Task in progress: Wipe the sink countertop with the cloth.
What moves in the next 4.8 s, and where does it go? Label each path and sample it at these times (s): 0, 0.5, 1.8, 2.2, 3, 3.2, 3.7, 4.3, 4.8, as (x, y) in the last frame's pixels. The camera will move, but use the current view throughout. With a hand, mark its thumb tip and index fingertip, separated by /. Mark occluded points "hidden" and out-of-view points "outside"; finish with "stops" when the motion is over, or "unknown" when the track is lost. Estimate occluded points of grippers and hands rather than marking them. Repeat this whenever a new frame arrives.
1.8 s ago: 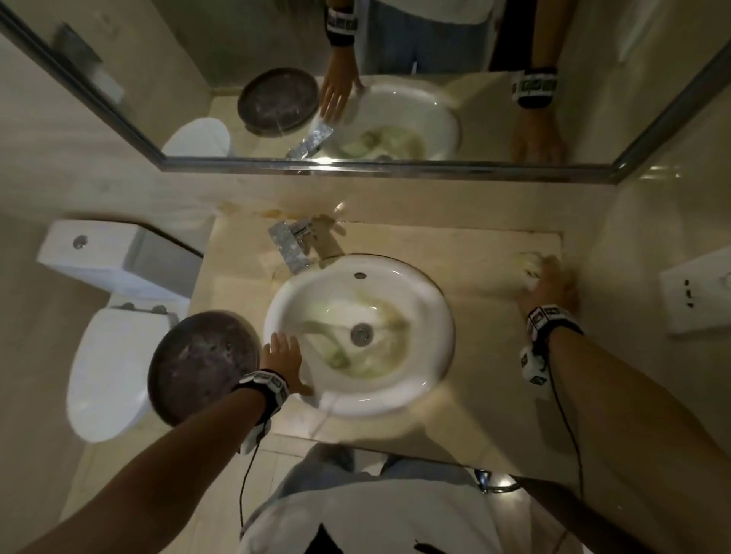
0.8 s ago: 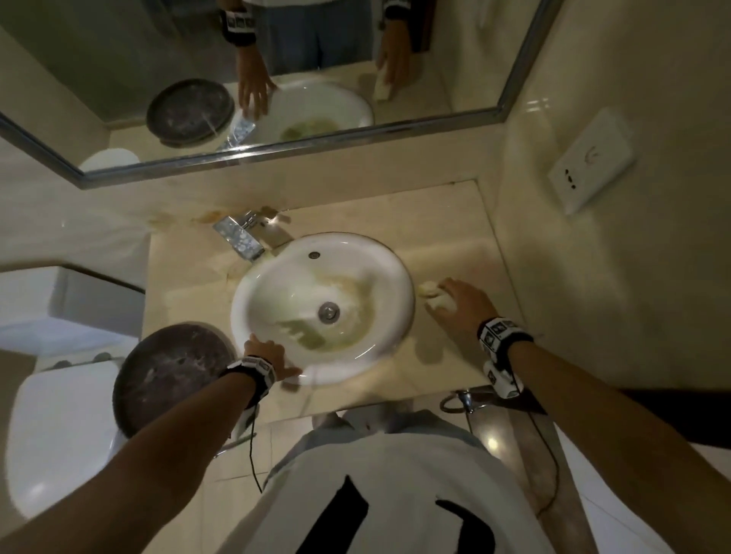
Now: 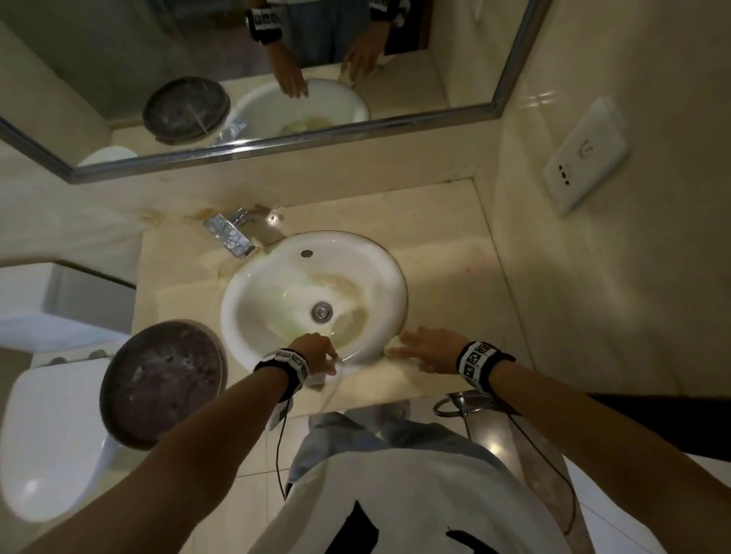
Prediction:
pale yellow cloth: (400, 348) (428, 323) (485, 308) (471, 307) (488, 344) (484, 342) (468, 323) (447, 284) (448, 277)
right hand: (419, 364)/(389, 346) (435, 332)/(420, 315) (482, 321)/(492, 300) (469, 312)/(477, 297) (478, 369)/(497, 330) (476, 363)/(495, 330) (459, 336)/(482, 308) (434, 288)/(468, 265) (438, 280)/(464, 261)

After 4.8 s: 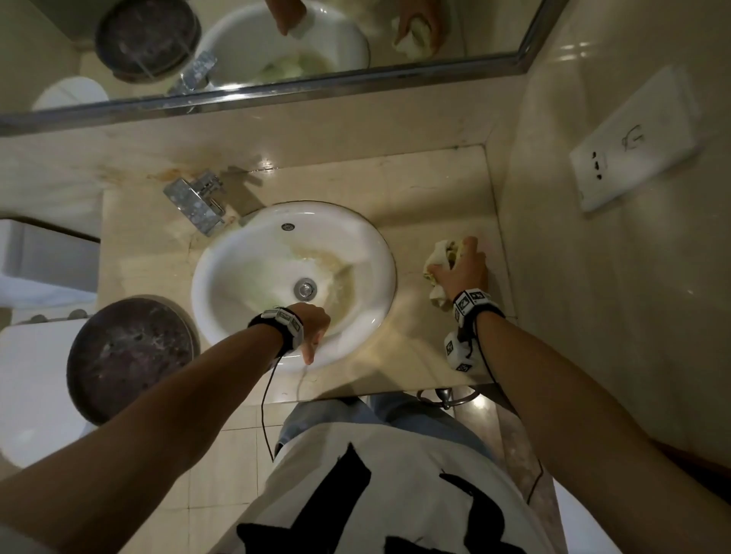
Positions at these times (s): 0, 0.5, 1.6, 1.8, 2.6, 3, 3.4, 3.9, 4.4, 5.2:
pale yellow cloth: (442, 266) (457, 303) (446, 319) (436, 318) (429, 292) (427, 294) (430, 289) (439, 268) (435, 254) (436, 295)
right hand: (431, 267)/(463, 247) (459, 310)/(474, 304) (438, 360)/(444, 291) (410, 349)/(444, 286) (395, 310)/(447, 261) (386, 322)/(440, 275) (380, 315)/(448, 279) (386, 291)/(455, 254) (403, 261)/(460, 233) (433, 311)/(450, 301)

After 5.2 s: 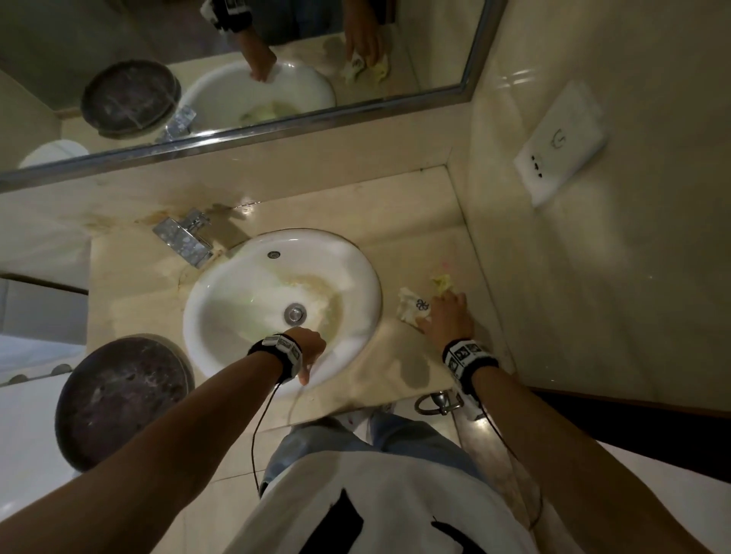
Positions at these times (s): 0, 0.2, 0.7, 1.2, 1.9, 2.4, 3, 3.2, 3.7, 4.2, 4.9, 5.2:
pale yellow cloth: (420, 303) (435, 313) (441, 309) (436, 295) (413, 246) (392, 230) (411, 256) (406, 254) (394, 229) (378, 214) (359, 213) (367, 227)
left hand: (306, 383)/(305, 359) (306, 381)/(306, 359) (347, 359)/(330, 333) (370, 331)/(360, 274) (364, 332)/(360, 272) (361, 334)/(358, 273) (365, 335)/(358, 273) (363, 334)/(356, 271) (360, 333)/(359, 272) (361, 332)/(358, 274) (360, 331)/(359, 272) (344, 328)/(360, 271)
right hand: (419, 317)/(434, 307) (414, 334)/(455, 310) (419, 314)/(472, 302) (401, 298)/(465, 275) (376, 253)/(439, 222) (360, 233)/(425, 213) (374, 268)/(441, 239) (371, 264)/(440, 232) (375, 251)/(405, 195) (358, 243)/(386, 187) (358, 222)/(368, 212) (375, 225)/(381, 229)

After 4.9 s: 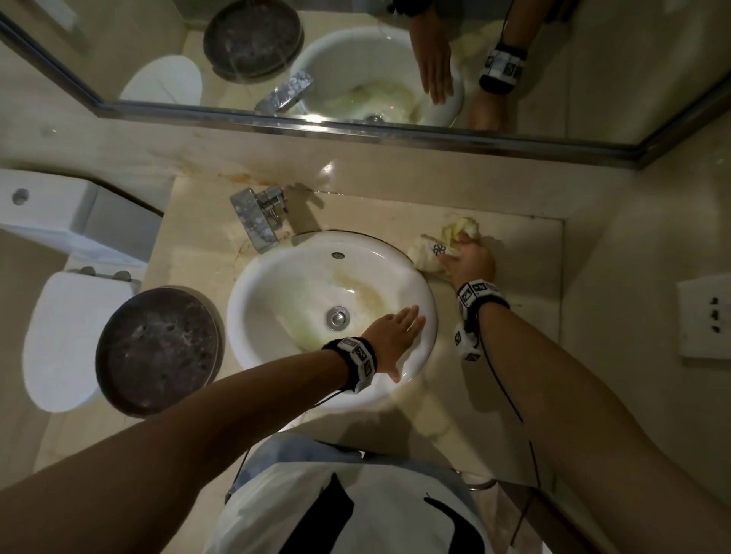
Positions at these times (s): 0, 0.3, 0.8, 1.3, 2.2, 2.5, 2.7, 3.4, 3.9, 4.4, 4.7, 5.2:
pale yellow cloth: (443, 244) (447, 265) (508, 264) (483, 278) (443, 238) (469, 258) (466, 261) (440, 233) (406, 224) (375, 211) (347, 210) (313, 209)
left hand: (399, 378)/(421, 313) (384, 367)/(422, 313) (383, 366)/(424, 313) (400, 285)/(392, 248) (366, 275)/(361, 249) (356, 272)/(359, 246) (350, 271)/(355, 247) (334, 273)/(341, 273) (310, 271)/(312, 237) (268, 291)/(277, 250) (263, 290)/(277, 250) (259, 288)/(275, 253)
right hand: (439, 256)/(454, 246) (457, 267)/(462, 273) (499, 285)/(523, 267) (472, 309)/(485, 268) (436, 263)/(445, 253) (472, 277)/(486, 251) (473, 289)/(472, 249) (430, 257)/(449, 222) (412, 250)/(406, 215) (385, 233)/(372, 206) (360, 225)/(343, 203) (320, 224)/(301, 199)

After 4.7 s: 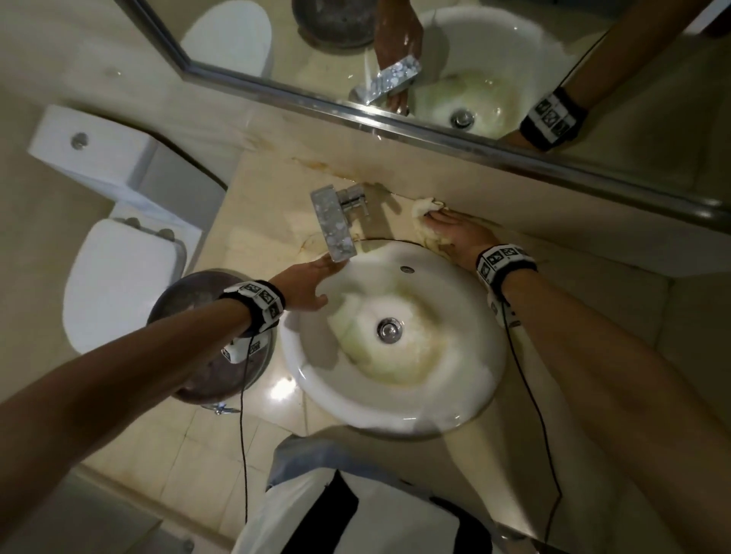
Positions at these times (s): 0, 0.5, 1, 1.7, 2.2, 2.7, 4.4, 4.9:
pale yellow cloth: (427, 223) (388, 214) (358, 207) (426, 222) (414, 216) (349, 185) (346, 184) (336, 182)
left hand: (326, 297)/(346, 255) (322, 294)/(343, 258) (322, 294)/(343, 260) (322, 291)/(345, 255) (318, 291)/(345, 255) (317, 291)/(341, 259) (304, 192)/(318, 185) (303, 196)/(326, 179)
right hand: (438, 242)/(423, 214) (393, 231)/(378, 200) (363, 222)/(359, 189) (438, 241)/(432, 221) (428, 240)/(420, 215) (362, 221)/(363, 185) (375, 232)/(377, 230) (364, 235)/(372, 227)

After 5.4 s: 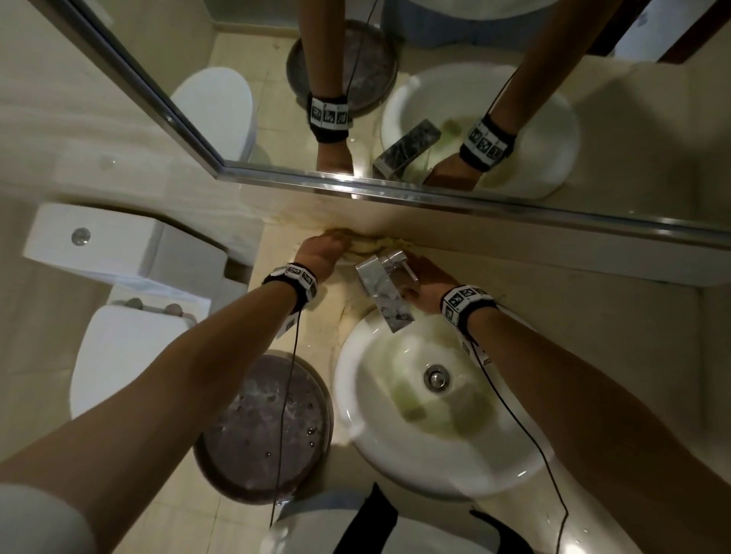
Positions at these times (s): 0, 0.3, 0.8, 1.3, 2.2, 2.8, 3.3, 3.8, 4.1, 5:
pale yellow cloth: (365, 243) (351, 245) (321, 284) (329, 327) (322, 323) (330, 315) (414, 292) (416, 289) (445, 279) (620, 341)
left hand: (332, 254)/(347, 239) (308, 253)/(327, 236) (286, 309)/(303, 297) (302, 367)/(322, 353) (346, 353)/(356, 308) (350, 330)/(365, 312) (354, 339)/(378, 310) (353, 344)/(364, 314) (361, 347)/(375, 309) (412, 389)/(424, 352)
right hand: (402, 288)/(396, 255) (410, 287)/(398, 261) (429, 305)/(417, 280) (402, 357)/(396, 330) (367, 324)/(366, 298) (388, 314)/(395, 272) (441, 293)/(441, 286) (427, 312)/(421, 279) (422, 307)/(416, 294) (612, 375)/(622, 377)

